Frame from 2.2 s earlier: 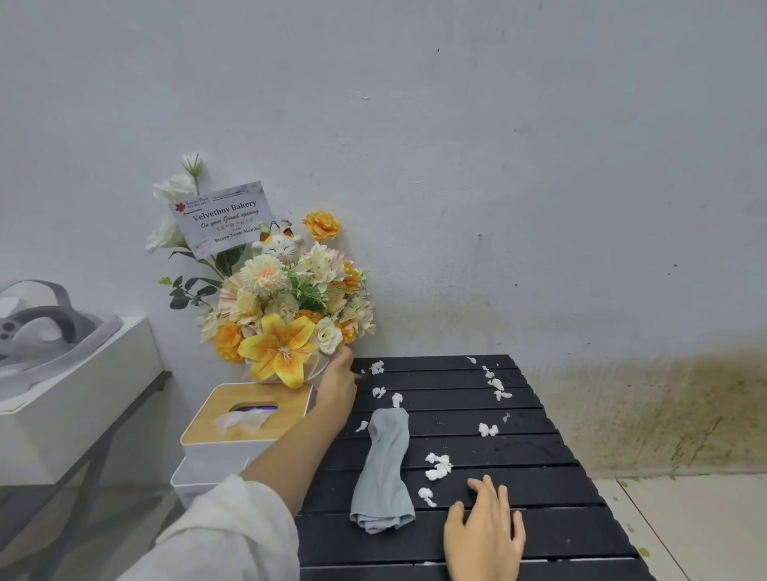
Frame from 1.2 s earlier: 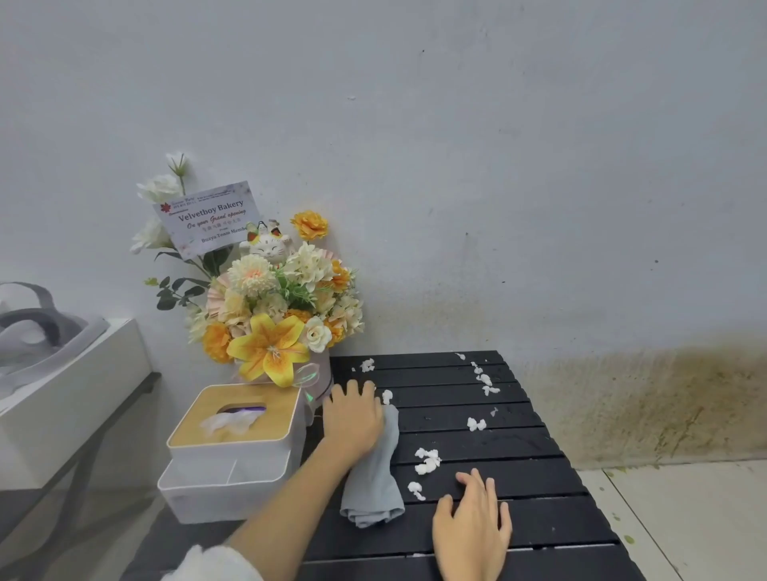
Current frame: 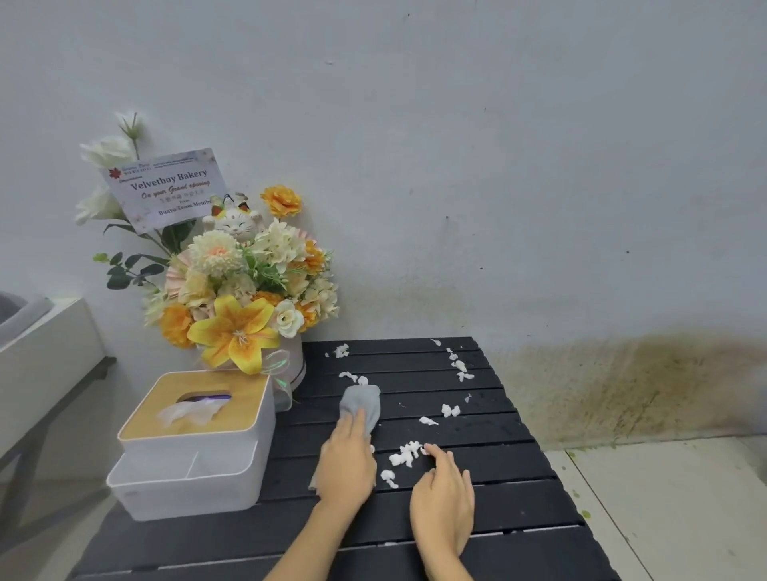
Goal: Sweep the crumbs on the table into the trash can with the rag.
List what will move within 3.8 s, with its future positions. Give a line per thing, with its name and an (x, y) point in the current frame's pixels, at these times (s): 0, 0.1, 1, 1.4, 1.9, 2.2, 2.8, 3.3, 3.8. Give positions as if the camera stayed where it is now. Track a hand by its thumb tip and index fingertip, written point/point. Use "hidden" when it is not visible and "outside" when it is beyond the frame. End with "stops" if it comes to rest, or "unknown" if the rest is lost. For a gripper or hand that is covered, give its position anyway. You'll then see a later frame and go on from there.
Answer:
gray rag: (354, 425) (384, 448) (355, 447) (376, 443) (335, 370) (364, 379) (347, 370) (418, 362) (448, 375)
white paper crumbs: (407, 453) (408, 457) (442, 408) (442, 408) (442, 408) (442, 408) (442, 408) (442, 408) (433, 412)
left hand: (366, 433)/(360, 401) (388, 448)/(389, 419) (338, 435)/(340, 406) (373, 418)/(373, 393) (335, 360)/(322, 340) (373, 370)/(378, 355) (356, 352)/(351, 340) (423, 336)/(428, 322) (463, 361)/(473, 356)
right hand: (443, 477)/(429, 442) (441, 483)/(418, 447) (459, 474)/(454, 450) (433, 440)/(429, 425) (404, 400)/(403, 403) (411, 405)/(409, 386) (418, 397)/(407, 388) (489, 388)/(479, 375) (496, 402)/(507, 396)

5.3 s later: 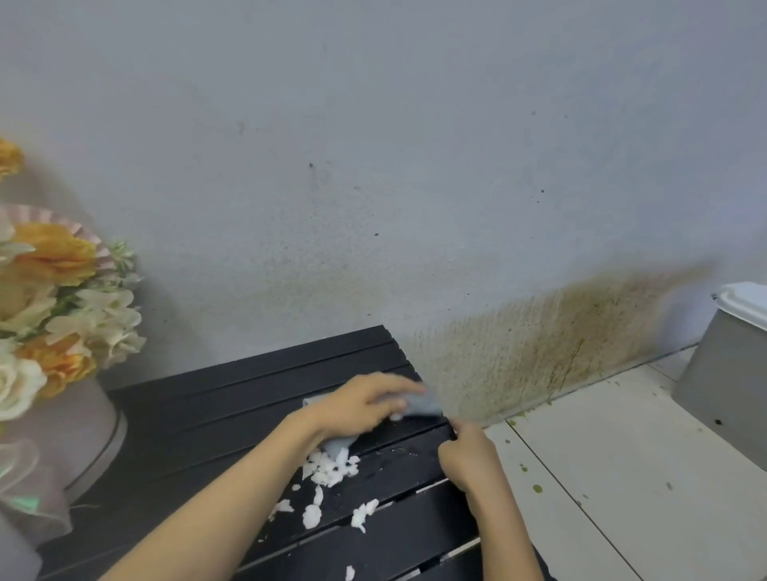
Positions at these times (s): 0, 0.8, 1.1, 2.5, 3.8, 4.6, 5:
gray rag: (369, 413) (386, 404) (311, 378) (152, 549) (384, 523) (217, 531) (278, 566)
white paper crumbs: (330, 471) (331, 498) (320, 536) (320, 536) outside outside outside
left hand: (407, 402)/(426, 388) (415, 385)/(439, 372) (331, 342)/(342, 325) (142, 492)/(161, 449) (430, 475)/(459, 455) (230, 459)/(254, 423) (293, 523)/(325, 470)
right hand: (449, 451)/(436, 424) (445, 447)/(436, 427) (446, 448)/(439, 429) (447, 487)/(459, 440) (522, 525)/(535, 460) (494, 569)/(500, 506) (493, 576)/(505, 504)

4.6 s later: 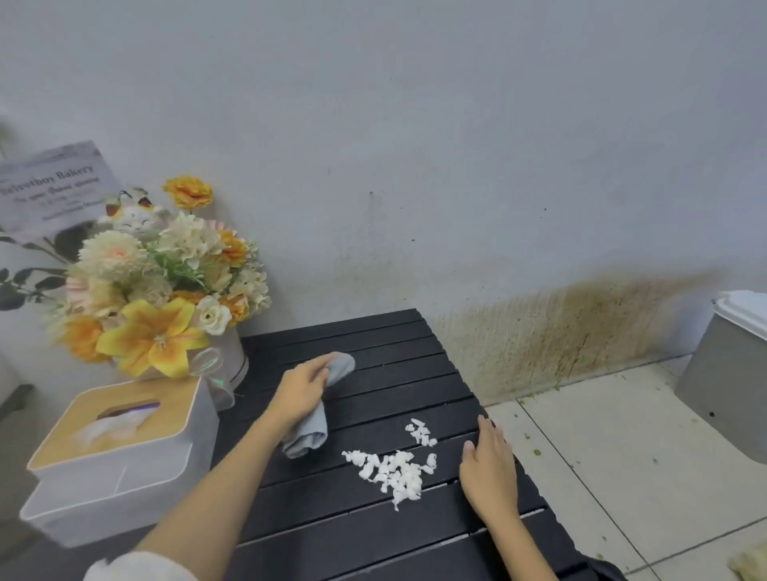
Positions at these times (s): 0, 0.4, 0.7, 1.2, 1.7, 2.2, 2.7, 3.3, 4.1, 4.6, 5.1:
gray rag: (315, 410) (350, 429) (371, 460) (418, 502) (412, 389) (354, 429) (372, 388) (338, 480) (314, 568) (449, 499) outside
white paper crumbs: (399, 471) (399, 473) (420, 484) (442, 488) (443, 509) (443, 509) (443, 509) (443, 509) (443, 509) (480, 520) (513, 561)
left hand: (323, 371)/(334, 354) (358, 408)/(377, 383) (366, 424)/(380, 397) (409, 459)/(430, 423) (416, 367)/(415, 351) (359, 392)/(367, 370) (378, 364)/(380, 351) (347, 434)/(350, 405) (322, 510)/(331, 473) (454, 470)/(458, 441) (519, 497)/(509, 462)
right hand: (474, 440)/(483, 412) (473, 442)/(485, 409) (473, 448)/(482, 415) (475, 451)/(481, 413) (488, 445)/(488, 409) (507, 468)/(520, 452) (507, 452)/(519, 444) (549, 516)/(569, 482) (544, 528)/(559, 499) (560, 529)/(560, 497) (565, 553)/(568, 512)

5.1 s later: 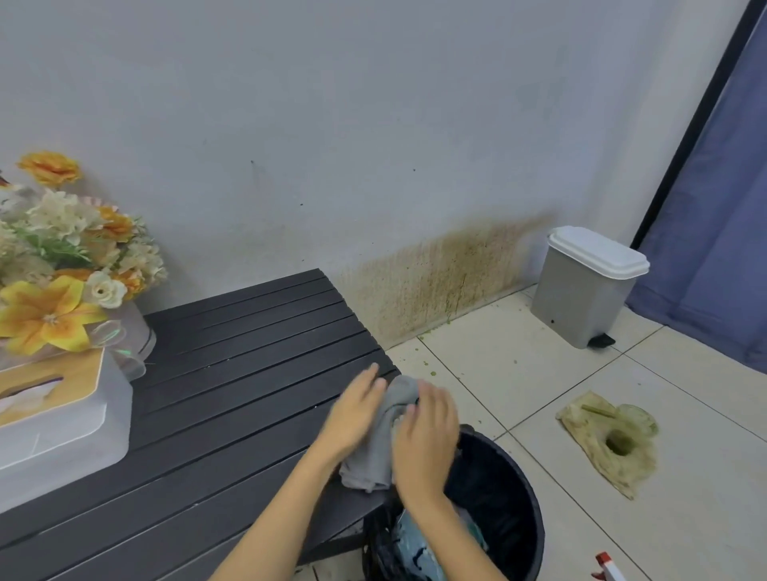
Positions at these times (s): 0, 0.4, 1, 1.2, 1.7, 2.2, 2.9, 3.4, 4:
gray rag: (381, 437) (401, 409) (451, 449) (464, 459) (347, 395) (451, 434) (339, 367) (326, 375) (326, 313)
white paper crumbs: (393, 431) (413, 447) (441, 552) (441, 552) (441, 552) (441, 552) hidden hidden hidden
left hand: (381, 379)/(378, 361) (316, 406)/(323, 392) (324, 412)/(328, 402) (322, 413)/(327, 400) (307, 411)/(310, 392) (304, 420)/(319, 406) (267, 395)/(252, 377) (264, 388)/(251, 368) (262, 389)/(251, 362)
right hand: (411, 405)/(414, 381) (352, 415)/(375, 384) (468, 450)/(469, 403) (481, 452)/(482, 412) (324, 416)/(335, 391) (459, 425)/(464, 412) (308, 377)/(324, 353) (309, 384)/(312, 398) (304, 309)/(310, 305)

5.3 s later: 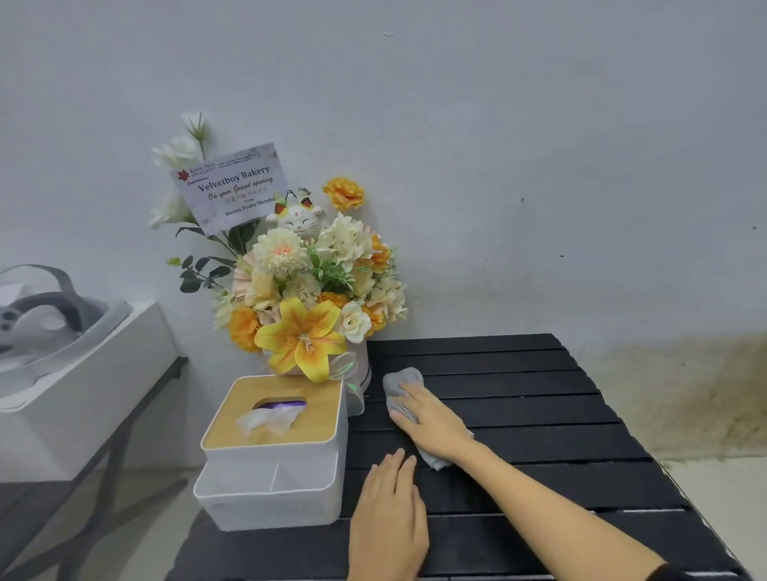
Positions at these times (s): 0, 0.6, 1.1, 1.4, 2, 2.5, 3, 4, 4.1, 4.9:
gray rag: (415, 410) (396, 436) outside outside outside outside outside outside outside outside
left hand: (417, 502)/(416, 481) (294, 428)/(297, 414) (271, 438)/(268, 394) outside outside outside outside (408, 572)/(418, 538) (407, 554)/(417, 525) outside
right hand: (393, 410)/(393, 388) (374, 420)/(391, 389) outside outside outside outside outside outside outside/(467, 548) outside

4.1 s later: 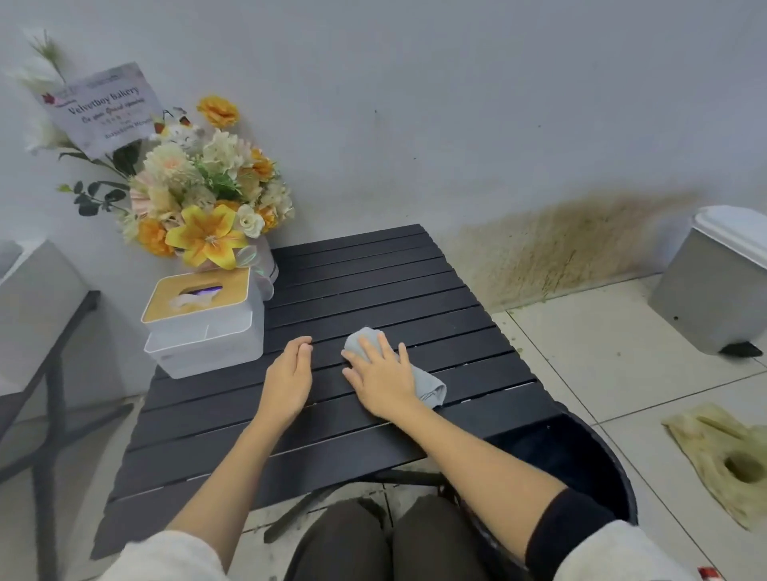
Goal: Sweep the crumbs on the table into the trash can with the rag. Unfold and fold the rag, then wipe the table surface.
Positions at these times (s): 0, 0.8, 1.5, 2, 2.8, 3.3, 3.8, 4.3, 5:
gray rag: (393, 367) (586, 453) (579, 442) (585, 423) (574, 352) (406, 302) (375, 290) (367, 387) (374, 388)
left hand: (302, 344)/(311, 335) (392, 345)/(401, 341) (414, 358)/(424, 357) (483, 362)/(489, 355) (562, 300)/(532, 310) (335, 209)/(317, 217) (288, 183)/(288, 196) (293, 380)/(264, 384) (304, 383)/(262, 375)
right hand: (349, 367)/(348, 348) (574, 407)/(584, 405) (616, 387)/(610, 401) (673, 309)/(632, 324) (704, 221)/(704, 207) (541, 186)/(559, 178) (495, 203)/(523, 211) (504, 334)/(539, 324) (433, 364)/(448, 343)

